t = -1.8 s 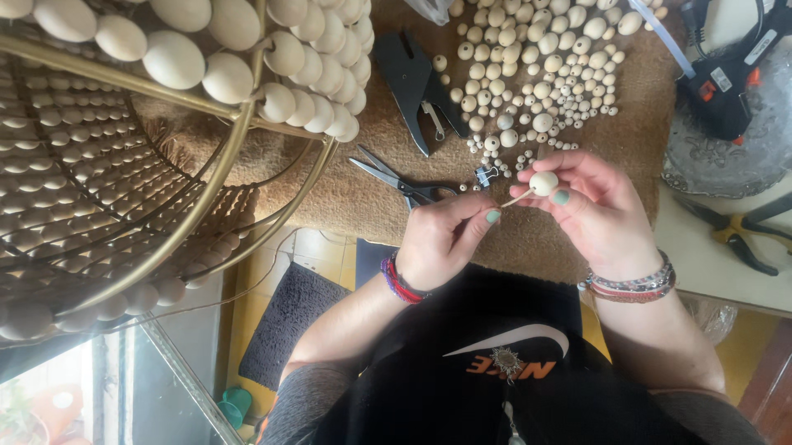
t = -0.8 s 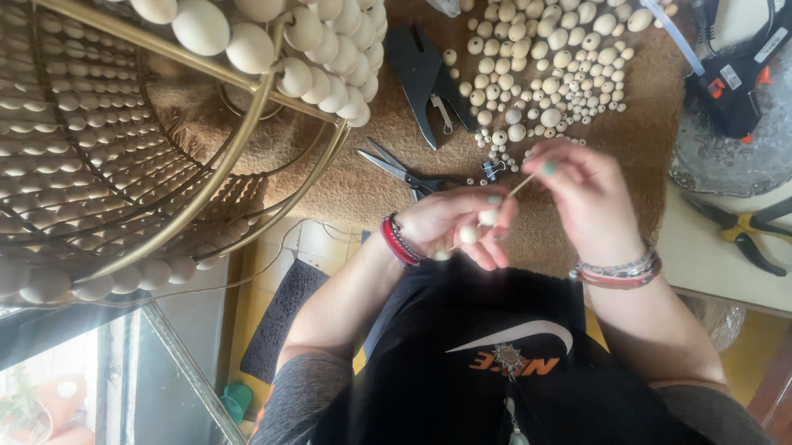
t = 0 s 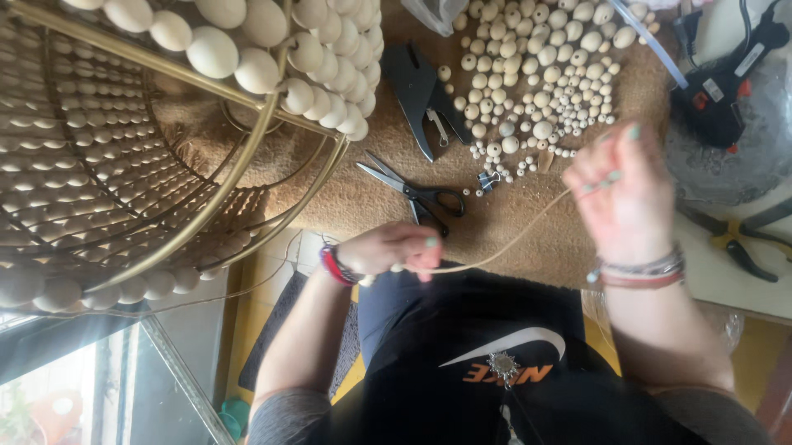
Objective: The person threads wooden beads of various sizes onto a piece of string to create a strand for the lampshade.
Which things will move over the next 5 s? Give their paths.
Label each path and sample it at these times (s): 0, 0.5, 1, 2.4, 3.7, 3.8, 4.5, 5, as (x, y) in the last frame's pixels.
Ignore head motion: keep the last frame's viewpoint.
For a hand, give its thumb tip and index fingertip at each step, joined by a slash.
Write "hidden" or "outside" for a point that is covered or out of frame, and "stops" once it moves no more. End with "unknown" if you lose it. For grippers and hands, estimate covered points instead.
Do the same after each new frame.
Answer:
tan twine string: (501, 252) (502, 191) (491, 193) (479, 192) (478, 188) (478, 188) (498, 195) (491, 201)
medium wooden bead: hidden hidden hidden hidden hidden hidden (527, 176) (506, 199)
left hand: (431, 240)/(425, 264) (485, 200)/(494, 203) (472, 199)/(476, 194) (458, 196)/(471, 203) (461, 196)/(471, 193) (461, 196)/(471, 193) (480, 204)/(486, 202) (485, 204)/(489, 198)
right hand: (635, 124)/(615, 157) (528, 146)/(515, 128) (502, 149)/(488, 148) (513, 149)/(505, 122) (488, 131)/(485, 110) (494, 123)/(487, 98) (531, 187)/(514, 168) (514, 211)/(500, 189)

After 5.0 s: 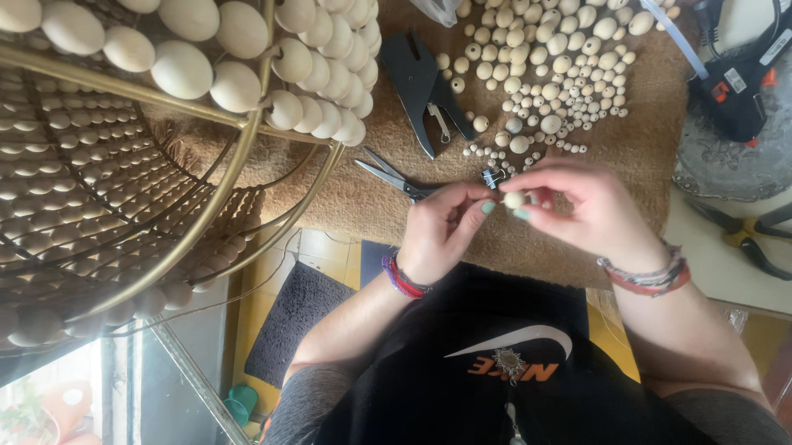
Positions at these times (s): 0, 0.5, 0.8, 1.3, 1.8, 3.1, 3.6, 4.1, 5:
tan twine string: (497, 201) (500, 200) (488, 186) (509, 201) (506, 192) (509, 217) (504, 188) (505, 182) (507, 180)
medium wooden bead: hidden (512, 85) (512, 117) (528, 192) hidden hidden hidden hidden hidden
left hand: (491, 205)/(495, 198) (480, 201)/(485, 208) (473, 191)/(476, 196) (497, 204)/(496, 210) (490, 198)/(492, 203) (513, 216)/(509, 198) (489, 194)/(497, 201) (491, 190)/(506, 188) (496, 186)/(511, 181)
right hand: (521, 211)/(507, 189) (505, 84)/(521, 77) (510, 123)/(515, 112) (536, 206)/(521, 186) (525, 115)/(520, 109) (521, 214)/(513, 193) (555, 112)/(558, 105) (550, 97)/(541, 99) (531, 136)/(526, 128)

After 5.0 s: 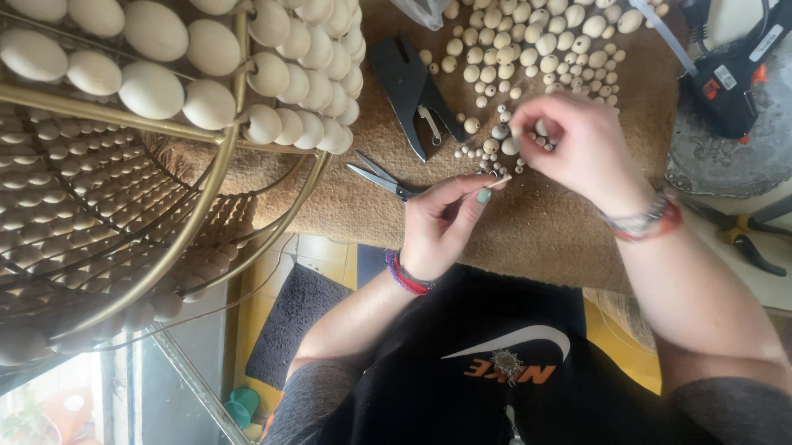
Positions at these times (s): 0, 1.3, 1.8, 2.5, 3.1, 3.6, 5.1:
tan twine string: (496, 183) (489, 179) (511, 193) (506, 192) (489, 180) (502, 190) (513, 201)
small wooden bead: hidden (513, 124) (532, 179) hidden hidden hidden hidden
small wooden bead: hidden hidden hidden hidden (487, 121) (521, 182) hidden
left hand: (485, 189)/(500, 184) (473, 193)/(495, 182) (500, 202)/(514, 203) (487, 197)/(495, 207) (478, 188)/(491, 188) (488, 198)/(496, 204) (505, 206)/(520, 212)
right hand: (521, 137)/(516, 129) (513, 129)/(507, 119) (536, 185)/(534, 169) (523, 179)/(506, 170) (489, 126)/(483, 122) (526, 183)/(521, 173) (574, 117)/(577, 118)

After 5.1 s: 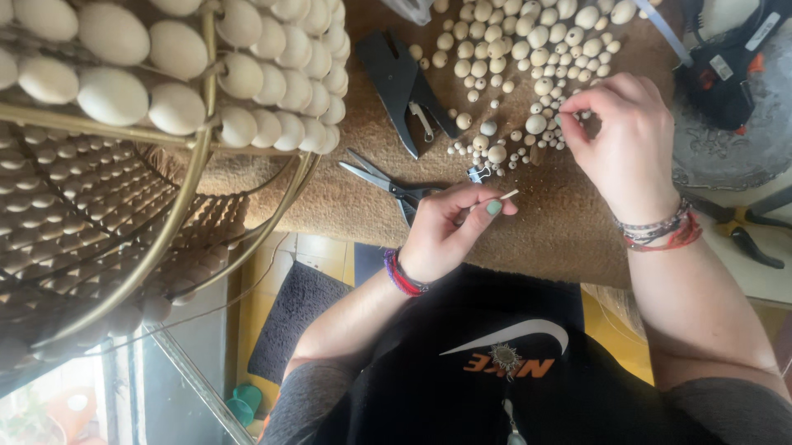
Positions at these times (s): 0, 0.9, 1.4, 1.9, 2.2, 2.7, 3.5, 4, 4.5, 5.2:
tan twine string: (505, 198) (509, 204) (511, 214) (511, 218) (510, 219) (510, 233) (503, 237) (518, 212) (472, 299) (474, 341)
tiny wooden bead: hidden (540, 158) (527, 206) (525, 209) (522, 215) (519, 227) hidden hidden hidden hidden
left hand: (497, 203)/(512, 209) (500, 212)/(515, 216) (508, 216)/(518, 222) (502, 227)/(509, 228) (497, 225)/(503, 225) (501, 231)/(505, 229) (498, 234)/(509, 260) (464, 261)/(458, 284) (465, 301)/(456, 320) (434, 336)/(421, 346)
right hand: (567, 111)/(570, 111) (542, 151)/(544, 153) (523, 215)/(518, 199) (521, 216)/(526, 204) (519, 220)/(523, 207) (522, 241)/(525, 222) (503, 238)/(506, 236) (593, 143)/(594, 148) (476, 311)/(495, 307) (539, 347)/(531, 306)

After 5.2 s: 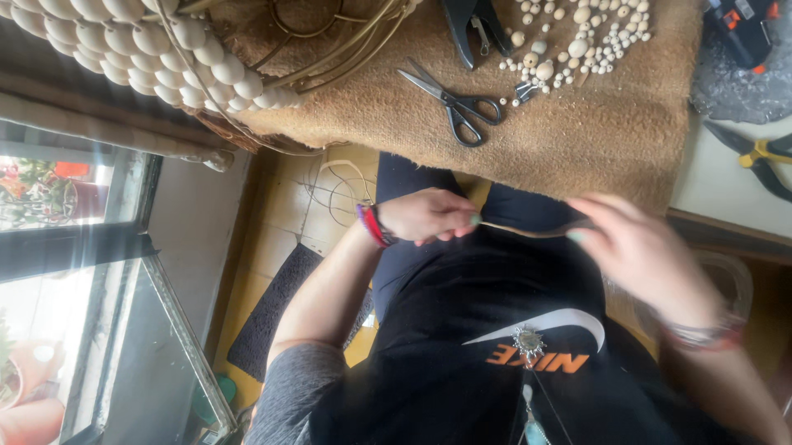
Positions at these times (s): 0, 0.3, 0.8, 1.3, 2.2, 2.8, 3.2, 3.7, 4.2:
tan twine string: (514, 230) (506, 227) (501, 207) (533, 225) (523, 270) (513, 255) (522, 258) (511, 254) (510, 256)
left hand: (477, 218)/(459, 236) (506, 221)/(483, 240) (502, 205)/(475, 219) (516, 214)/(492, 231) (474, 254)/(463, 271) (448, 243)/(428, 259) (511, 257)/(490, 270) (500, 247)/(484, 268) (499, 250)/(482, 268)
right hand: (579, 236)/(572, 200) (516, 228)/(507, 236) (504, 216)/(502, 228) (571, 242)/(549, 226) (581, 277)/(569, 289) (601, 263)/(596, 283) (539, 261)/(536, 279) (525, 258)/(520, 271) (525, 255)/(521, 269)

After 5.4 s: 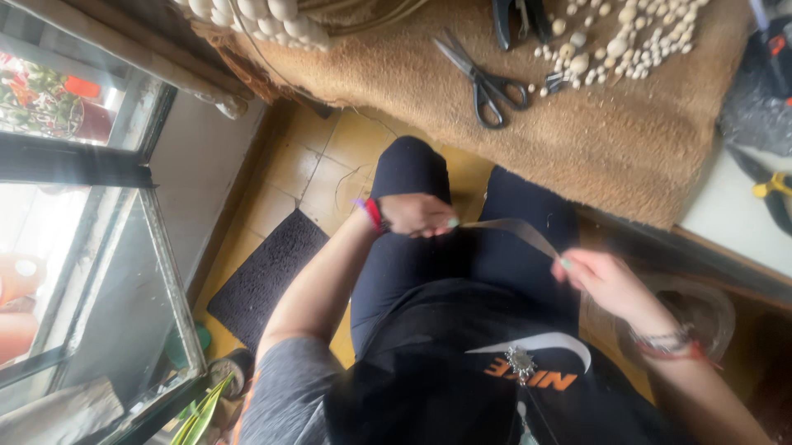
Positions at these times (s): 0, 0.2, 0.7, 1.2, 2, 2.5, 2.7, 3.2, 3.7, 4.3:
tan twine string: (501, 224) (505, 240) (507, 235) (513, 232) (511, 237) (508, 222) (511, 228) (506, 225) (524, 231) (516, 227)
left hand: (457, 217)/(442, 234) (506, 233)/(484, 248) (509, 227)/(489, 242) (519, 221)/(505, 238) (473, 197)/(495, 216) (484, 195)/(509, 210) (509, 214)/(537, 222) (487, 197)/(511, 206) (486, 202)/(507, 210) (472, 174)/(488, 192)
right hand: (566, 263)/(559, 280) (508, 246)/(502, 249) (510, 243)/(505, 243) (514, 238)/(507, 240) (557, 266)/(560, 296) (543, 250)/(535, 222) (515, 230)/(509, 253) (540, 268)/(531, 244) (585, 283)/(576, 305) (591, 293)/(577, 310)

